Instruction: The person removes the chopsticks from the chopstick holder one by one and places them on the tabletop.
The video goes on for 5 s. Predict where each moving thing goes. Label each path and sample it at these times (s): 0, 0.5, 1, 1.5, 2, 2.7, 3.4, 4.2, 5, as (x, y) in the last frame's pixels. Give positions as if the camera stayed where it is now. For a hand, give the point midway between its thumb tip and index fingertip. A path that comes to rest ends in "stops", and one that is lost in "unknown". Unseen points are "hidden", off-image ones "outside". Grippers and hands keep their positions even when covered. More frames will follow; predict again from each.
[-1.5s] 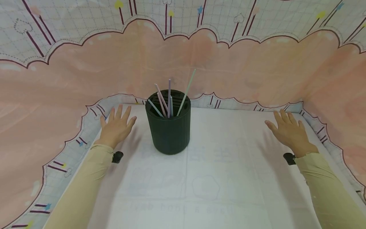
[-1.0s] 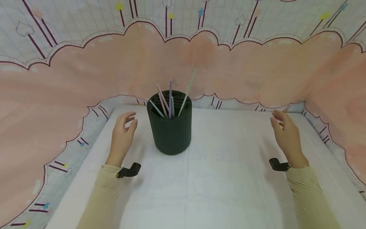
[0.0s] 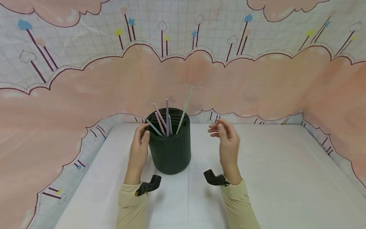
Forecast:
pale green straw-like chopstick: (185, 111) (185, 111) (179, 116) (163, 118) (161, 122) (198, 115) (220, 118) (212, 153) (210, 157)
right hand: (214, 121) (181, 123) (169, 131) (164, 135) (161, 139) (179, 125) (211, 120) (210, 145) (211, 144)

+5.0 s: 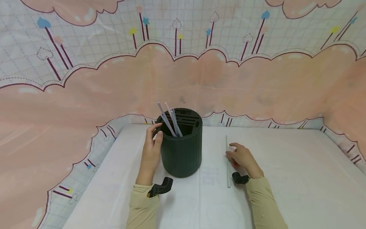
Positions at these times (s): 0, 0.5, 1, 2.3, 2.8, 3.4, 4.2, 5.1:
purple straw-like chopstick: hidden hidden hidden (190, 122) (200, 124) (222, 121) (248, 122) (238, 155)
right hand: (224, 148) (219, 126) (193, 125) (182, 130) (194, 125) (217, 116) (245, 115) (234, 144)

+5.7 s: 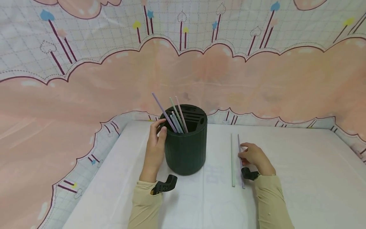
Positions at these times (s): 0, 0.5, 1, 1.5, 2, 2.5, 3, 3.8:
light blue straw-like chopstick: hidden hidden hidden (177, 125) (178, 127) (181, 125) (186, 121) (231, 114)
right hand: (236, 150) (229, 122) (201, 126) (178, 133) (177, 137) (180, 134) (184, 131) (222, 112)

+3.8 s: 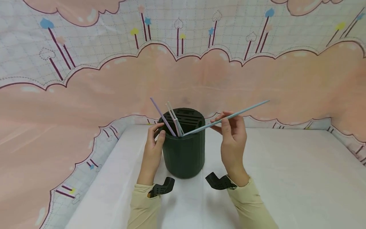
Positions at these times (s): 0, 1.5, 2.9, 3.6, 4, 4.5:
light blue straw-like chopstick: (226, 118) (226, 158) (228, 163) stops
right hand: (217, 116) (222, 144) (220, 123) (177, 135) (176, 138) (179, 135)

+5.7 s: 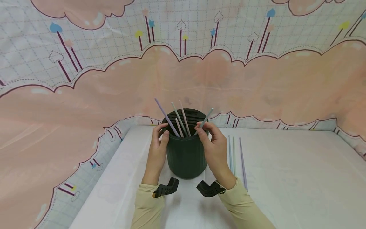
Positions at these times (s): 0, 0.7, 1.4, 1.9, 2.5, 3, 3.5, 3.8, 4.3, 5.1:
light blue straw-like chopstick: (204, 122) (232, 117) (233, 143) (228, 155) (227, 159) stops
pink straw-like chopstick: (180, 128) (180, 128) (180, 128) (180, 128) (180, 128) (180, 128) (180, 128) (180, 128) (183, 124) (212, 125)
right hand: (194, 127) (231, 112) (231, 126) (224, 144) (221, 145) (219, 121) (185, 130) (178, 134) (181, 135) (205, 124)

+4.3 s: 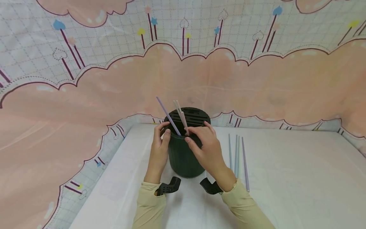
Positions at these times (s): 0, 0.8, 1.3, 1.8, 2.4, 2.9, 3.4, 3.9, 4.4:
pink straw-like chopstick: (185, 123) (217, 124) (256, 115) (233, 140) (230, 155) (230, 161) stops
right hand: (183, 134) (207, 123) (251, 109) (227, 128) (226, 143) (223, 151) (221, 128) (200, 124) (182, 127)

